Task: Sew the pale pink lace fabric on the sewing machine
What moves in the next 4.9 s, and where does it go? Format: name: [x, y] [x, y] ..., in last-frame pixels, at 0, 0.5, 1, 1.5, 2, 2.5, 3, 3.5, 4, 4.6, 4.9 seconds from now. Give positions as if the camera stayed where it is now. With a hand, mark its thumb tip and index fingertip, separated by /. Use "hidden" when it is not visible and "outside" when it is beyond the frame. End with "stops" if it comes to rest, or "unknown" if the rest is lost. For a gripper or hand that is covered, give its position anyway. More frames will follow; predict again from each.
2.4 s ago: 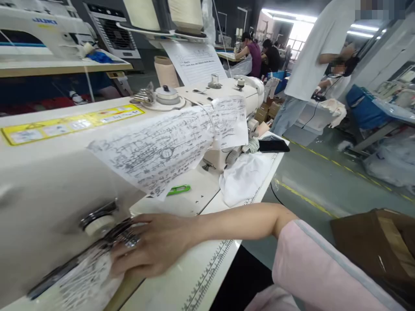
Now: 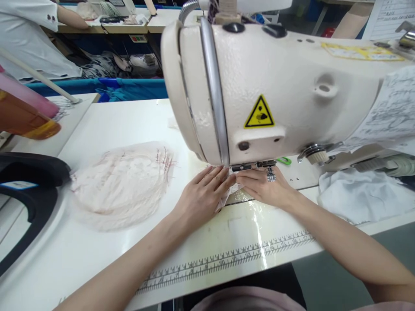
pale pink lace piece: [226, 187] [219, 188] [218, 184] [222, 185] [223, 182] [221, 181] [220, 181] [217, 178] [211, 172] [217, 180] [217, 183]
left hand: [227, 191]/[236, 178] [216, 193]/[232, 180] [215, 192]/[229, 177] [221, 194]/[229, 176] [225, 197]/[232, 177] [225, 194]/[230, 173] [215, 188]/[226, 187] [216, 191]/[226, 187] [223, 198]/[225, 192] [219, 198]/[231, 177] [216, 196]/[231, 175]
right hand: [245, 180]/[241, 181] [241, 183]/[230, 186] [240, 184]/[232, 188] [242, 184]/[234, 187] [242, 180]/[237, 179] [244, 176]/[240, 176] [244, 180]/[231, 181] [238, 186]/[234, 190] [227, 202]/[224, 207] [228, 202]/[226, 206] [229, 199]/[227, 205]

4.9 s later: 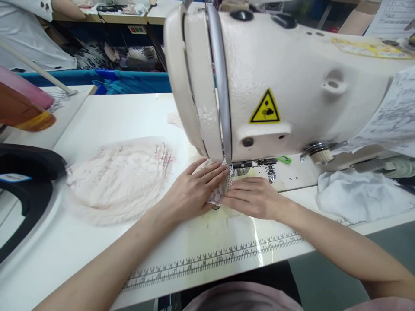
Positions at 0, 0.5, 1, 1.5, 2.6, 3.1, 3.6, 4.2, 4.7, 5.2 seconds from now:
pale pink lace piece: [217, 180] [218, 181] [219, 177] [206, 165] [201, 158] [199, 154] [199, 152] [199, 156] [195, 154] [196, 152]
left hand: [215, 193]/[231, 172] [221, 193]/[232, 172] [224, 192]/[231, 171] [223, 192]/[235, 181] [220, 183]/[223, 176] [222, 184]/[229, 173] [222, 184]/[231, 171] stops
right hand: [228, 197]/[226, 202] [236, 192]/[230, 196] [243, 183]/[236, 189] [246, 177]/[240, 179] [238, 182]/[226, 182] [238, 174]/[234, 174] [239, 169]/[235, 173] [235, 181]/[231, 174] [234, 182]/[231, 173] [235, 180]/[233, 170]

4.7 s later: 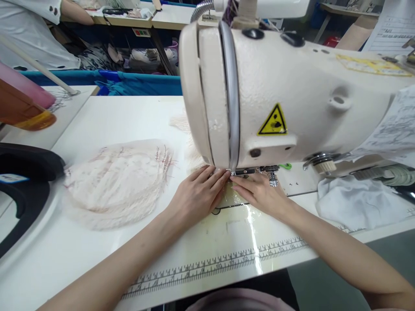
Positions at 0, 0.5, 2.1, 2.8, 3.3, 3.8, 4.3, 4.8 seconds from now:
pale pink lace piece: [118, 184] [118, 184] [133, 184] [204, 226] [226, 227] [229, 212] stops
left hand: [225, 188]/[231, 175] [226, 187]/[231, 174] [129, 178]/[128, 183] [184, 187]/[186, 196] [240, 209]/[244, 191] [236, 197]/[238, 178] [236, 196]/[240, 178] [236, 193]/[237, 177]
right hand: [236, 187]/[233, 178] [237, 185]/[234, 175] [245, 178]/[248, 176] [250, 172]/[248, 172] [256, 176]/[245, 178] [247, 180]/[237, 177] [247, 180]/[235, 176] [252, 179]/[239, 178]

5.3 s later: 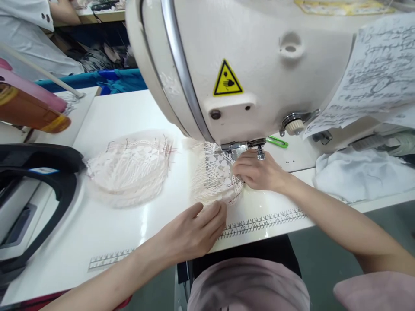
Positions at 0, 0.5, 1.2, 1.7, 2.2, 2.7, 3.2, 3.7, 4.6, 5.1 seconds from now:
pale pink lace piece: [217, 177] [217, 172] [217, 169] [215, 168] [218, 166] [217, 165] [218, 165] [215, 164] stops
left hand: [217, 220]/[225, 215] [224, 194]/[219, 183] [224, 187]/[226, 187] [219, 182]/[224, 184] [220, 184]/[229, 175] [224, 182]/[232, 171] [223, 179]/[231, 169] [214, 176]/[220, 175] [221, 175]/[227, 160] [223, 175]/[229, 161]
right hand: [247, 167]/[238, 177] [241, 173]/[235, 177] [246, 173]/[231, 177] [236, 180]/[230, 182] [233, 179]/[229, 179] [235, 172]/[231, 173] [235, 169]/[232, 170] [231, 174]/[223, 179] [234, 166]/[228, 171] [238, 161]/[232, 162]

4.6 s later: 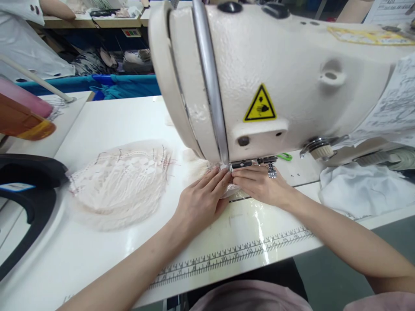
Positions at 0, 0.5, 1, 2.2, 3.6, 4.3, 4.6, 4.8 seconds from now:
pale pink lace piece: [219, 175] [219, 176] [218, 175] [218, 175] [220, 176] [217, 174] [214, 171] [211, 168]
left hand: [225, 191]/[231, 175] [227, 191]/[234, 175] [226, 191]/[237, 180] [224, 190]/[230, 177] [227, 189]/[232, 171] [223, 191]/[230, 178] [218, 186]/[228, 174] [216, 184]/[227, 174]
right hand: [240, 181]/[233, 185] [244, 176]/[237, 176] [244, 173]/[238, 173] [232, 187]/[228, 190] [243, 175]/[238, 173] [240, 180]/[231, 182] [235, 180]/[228, 183] [236, 181]/[226, 183]

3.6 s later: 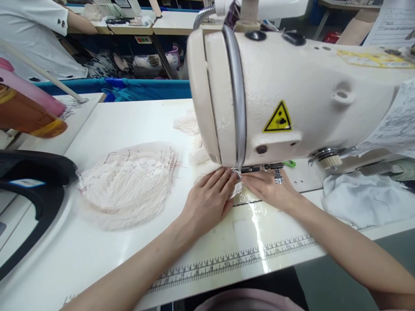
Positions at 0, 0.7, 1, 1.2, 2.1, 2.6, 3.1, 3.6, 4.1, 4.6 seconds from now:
pale pink lace piece: [226, 180] [222, 177] [220, 175] [217, 172] [213, 172] [215, 172] [214, 171] [213, 172] [211, 170] [210, 169]
left hand: [232, 192]/[237, 175] [228, 195]/[236, 181] [223, 189]/[233, 178] [222, 188]/[232, 177] [230, 191]/[235, 176] [232, 190]/[236, 177] [233, 187]/[235, 174] [234, 191]/[235, 175] [234, 188]/[233, 174] [234, 187]/[233, 173]
right hand: [249, 179]/[243, 177] [245, 184]/[236, 186] [241, 185]/[233, 187] [241, 185]/[231, 187] [248, 180]/[236, 184] [248, 176]/[241, 180] [246, 174]/[236, 174] [241, 187]/[238, 179] [238, 187]/[235, 177] [238, 186]/[235, 173]

